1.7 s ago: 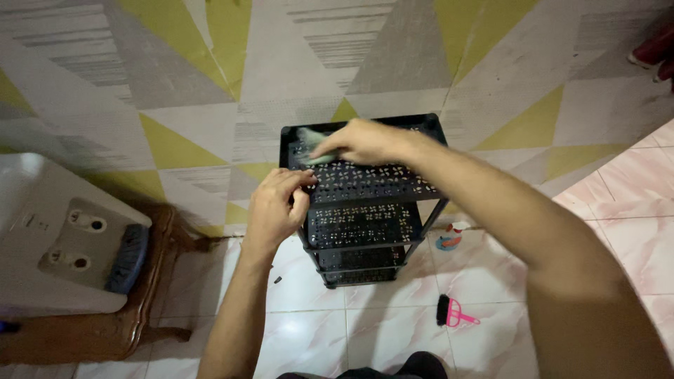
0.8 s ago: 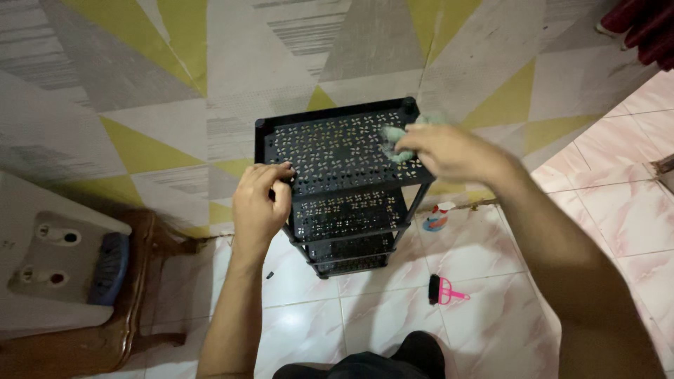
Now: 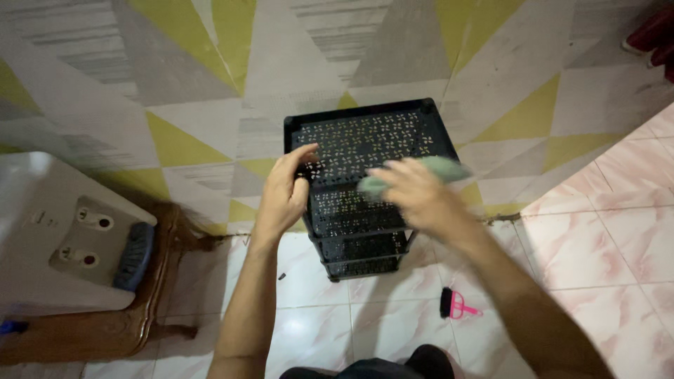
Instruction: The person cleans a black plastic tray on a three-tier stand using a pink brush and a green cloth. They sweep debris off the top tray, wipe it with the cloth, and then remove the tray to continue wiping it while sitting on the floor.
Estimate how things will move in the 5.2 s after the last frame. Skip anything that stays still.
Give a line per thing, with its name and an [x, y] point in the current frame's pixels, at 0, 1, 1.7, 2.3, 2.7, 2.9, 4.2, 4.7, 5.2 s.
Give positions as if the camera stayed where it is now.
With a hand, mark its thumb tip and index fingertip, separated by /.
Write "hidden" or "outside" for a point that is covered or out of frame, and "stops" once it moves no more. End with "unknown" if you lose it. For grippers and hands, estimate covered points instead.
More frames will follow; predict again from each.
green cloth: [416, 174] [299, 166] [289, 161] [296, 153] [441, 151] [416, 100] [475, 124] [483, 196] [354, 192]
black perforated plastic tray: [369, 144] [365, 144] [362, 173] [365, 175] [363, 167] [365, 161] [369, 158] stops
black tiered plastic stand: [361, 219] [357, 214] [351, 233] [355, 229] [358, 227] [361, 224] [369, 226] [367, 225] [370, 232]
left hand: [296, 182]/[311, 145] [297, 178]/[273, 144] [285, 206]/[267, 166] [322, 223]/[303, 201] [322, 218]/[297, 203] [326, 213]/[300, 198] [334, 204]/[305, 182] [326, 201]/[300, 182] [286, 188]/[299, 174]
right hand: [404, 194]/[379, 192] [318, 186]/[310, 187] [308, 171]/[284, 159] [327, 156]/[299, 155] [441, 140]/[426, 131] [431, 113]/[413, 104] [476, 107]/[478, 93] [496, 200]/[502, 192] [332, 205]/[315, 194]

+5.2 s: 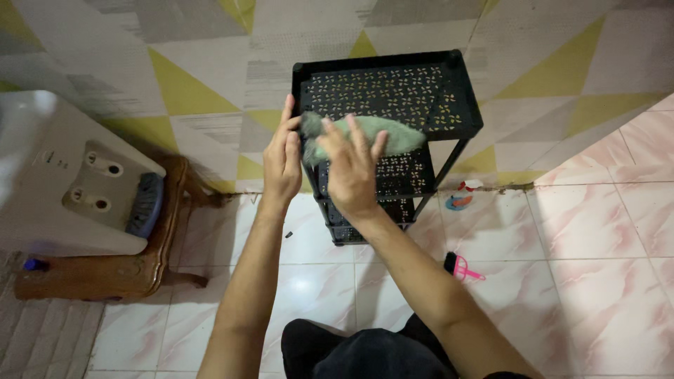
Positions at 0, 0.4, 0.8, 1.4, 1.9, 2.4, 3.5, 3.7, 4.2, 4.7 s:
green cloth: [363, 137] [372, 181] [362, 171] [372, 166] stops
left hand: [292, 133]/[306, 120] [290, 133]/[303, 118] [292, 154]/[288, 128] [296, 154]/[304, 141] [299, 156]/[306, 140] [296, 151]/[299, 131] [407, 169]/[410, 144] [406, 173]/[416, 147] [411, 176]/[422, 139] [392, 182]/[413, 150]
right hand: [339, 154]/[322, 141] [386, 184]/[370, 176] [356, 185]/[354, 162] [354, 184]/[346, 154] [349, 176]/[341, 152] [352, 172]/[343, 147] [486, 140]/[453, 148] [483, 146]/[454, 152] [478, 150]/[450, 157] [483, 151]/[452, 160]

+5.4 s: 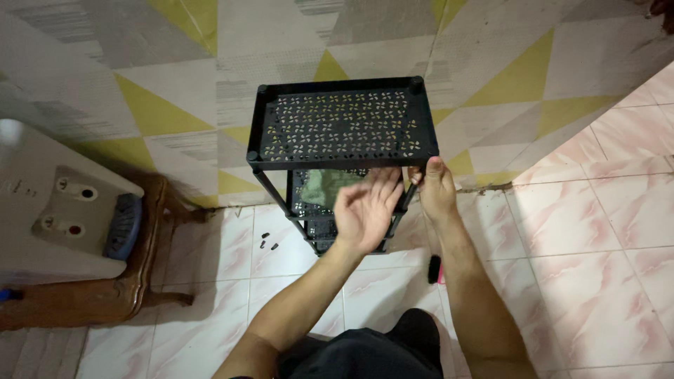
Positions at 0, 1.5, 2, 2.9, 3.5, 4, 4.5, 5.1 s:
black perforated plastic tray: [342, 124] [343, 123] [338, 117] [334, 135] [330, 150] [322, 121] stops
black tiered plastic stand: [342, 201] [341, 203] [341, 198] [340, 222] [321, 227] [337, 202] stops
left hand: [359, 185]/[385, 159] [245, 155]/[251, 162] [282, 182]/[288, 179] [304, 235]/[299, 222] [338, 264]/[318, 242] [290, 224]/[287, 210] [288, 218]/[276, 213] [359, 195]/[360, 154]
right hand: [440, 158]/[417, 170] [444, 170]/[419, 181] [447, 110]/[416, 110] [424, 172]/[382, 178] [431, 116]/[417, 115] [439, 105]/[404, 105] [429, 147]/[398, 161] [426, 161]/[394, 163]

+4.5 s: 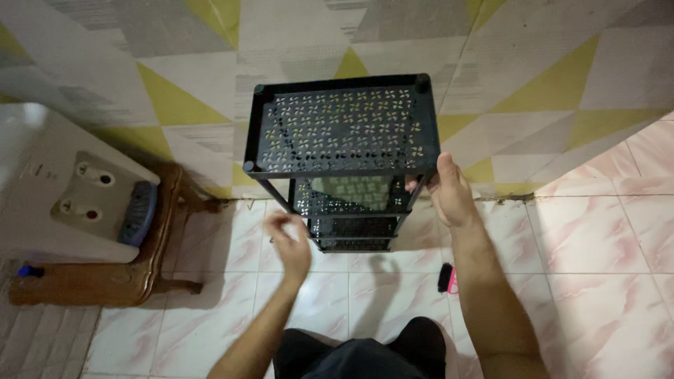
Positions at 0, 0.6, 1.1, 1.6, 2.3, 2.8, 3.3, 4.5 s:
black perforated plastic tray: [341, 128] [341, 127] [342, 124] [339, 128] [334, 124] [356, 120] [385, 124] [388, 119]
black tiered plastic stand: [351, 202] [346, 202] [347, 200] [344, 203] [341, 201] [358, 198] [374, 201] [371, 199]
left hand: [299, 217]/[288, 211] [372, 199]/[376, 158] [376, 203]/[385, 164] [380, 205]/[383, 157] [361, 212]/[366, 163] [273, 187]/[250, 162] [300, 187]/[307, 169] [299, 160]/[304, 143]
right hand: [446, 156]/[414, 168] [444, 171]/[410, 170] [441, 168]/[412, 174] [439, 171]/[409, 170] [432, 171]/[408, 174] [465, 154]/[437, 151] [356, 223]/[351, 200] [357, 180]/[358, 149]

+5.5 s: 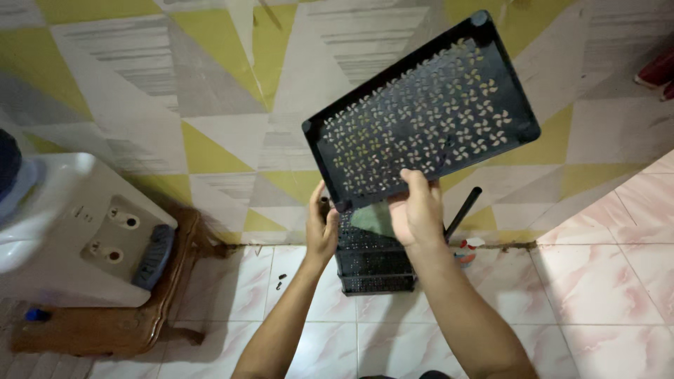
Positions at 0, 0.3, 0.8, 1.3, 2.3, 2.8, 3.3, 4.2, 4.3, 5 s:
green cloth: [377, 219] [377, 219] [377, 219] [377, 219] [384, 218] outside outside outside outside [270, 367]
black perforated plastic tray: [419, 118] [477, 141] [509, 190] [402, 273] [324, 314] [335, 332] outside [285, 304] [286, 303] [252, 310]
left hand: [336, 207]/[324, 183] [350, 243]/[340, 232] [353, 244]/[341, 235] [321, 289]/[345, 283] [285, 331]/[308, 323] [299, 347]/[299, 331] outside/[293, 374] [252, 327]/[262, 309] [252, 326]/[261, 308] [221, 345]/[229, 327]
right hand: [405, 176]/[413, 149] [468, 190]/[472, 167] [498, 239]/[504, 213] [424, 295]/[417, 277] [388, 206]/[393, 203] [333, 373]/[322, 344] outside outside/[288, 357] [309, 376]/[290, 357] [284, 377]/[266, 372]

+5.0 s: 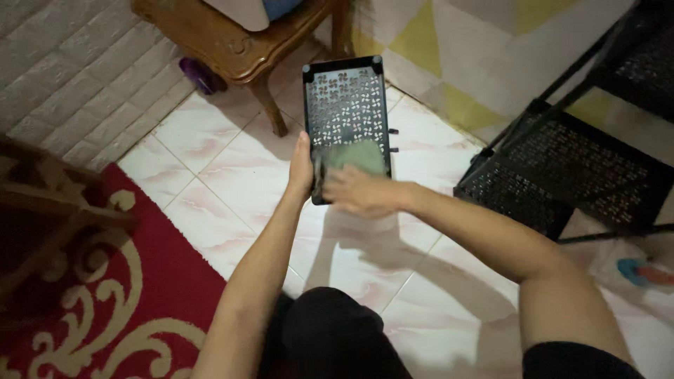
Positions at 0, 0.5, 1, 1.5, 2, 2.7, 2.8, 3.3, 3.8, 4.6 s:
green cloth: [351, 164] [407, 105] [464, 184] [435, 256] [434, 179] [406, 158] [387, 177] [414, 173] [388, 246] [402, 250]
black perforated plastic tray: [348, 130] [407, 154] [450, 196] [438, 198] [421, 208] [393, 202] [389, 205] [398, 212] [382, 193] [402, 200]
left hand: [301, 135]/[316, 131] [353, 155]/[369, 147] [396, 189]/[407, 178] [383, 199]/[405, 195] [377, 204]/[390, 193] [353, 204]/[367, 196] [351, 208]/[361, 196] [358, 209]/[370, 205] [346, 204]/[354, 194] [360, 203]/[370, 192]
right hand: [338, 207]/[324, 191] [381, 140]/[383, 105] [448, 219]/[450, 176] [413, 280]/[403, 248] [396, 202]/[402, 169] [380, 184]/[383, 154] [367, 214]/[368, 181] [406, 192]/[402, 168] [387, 275]/[378, 243] [403, 276]/[387, 254]

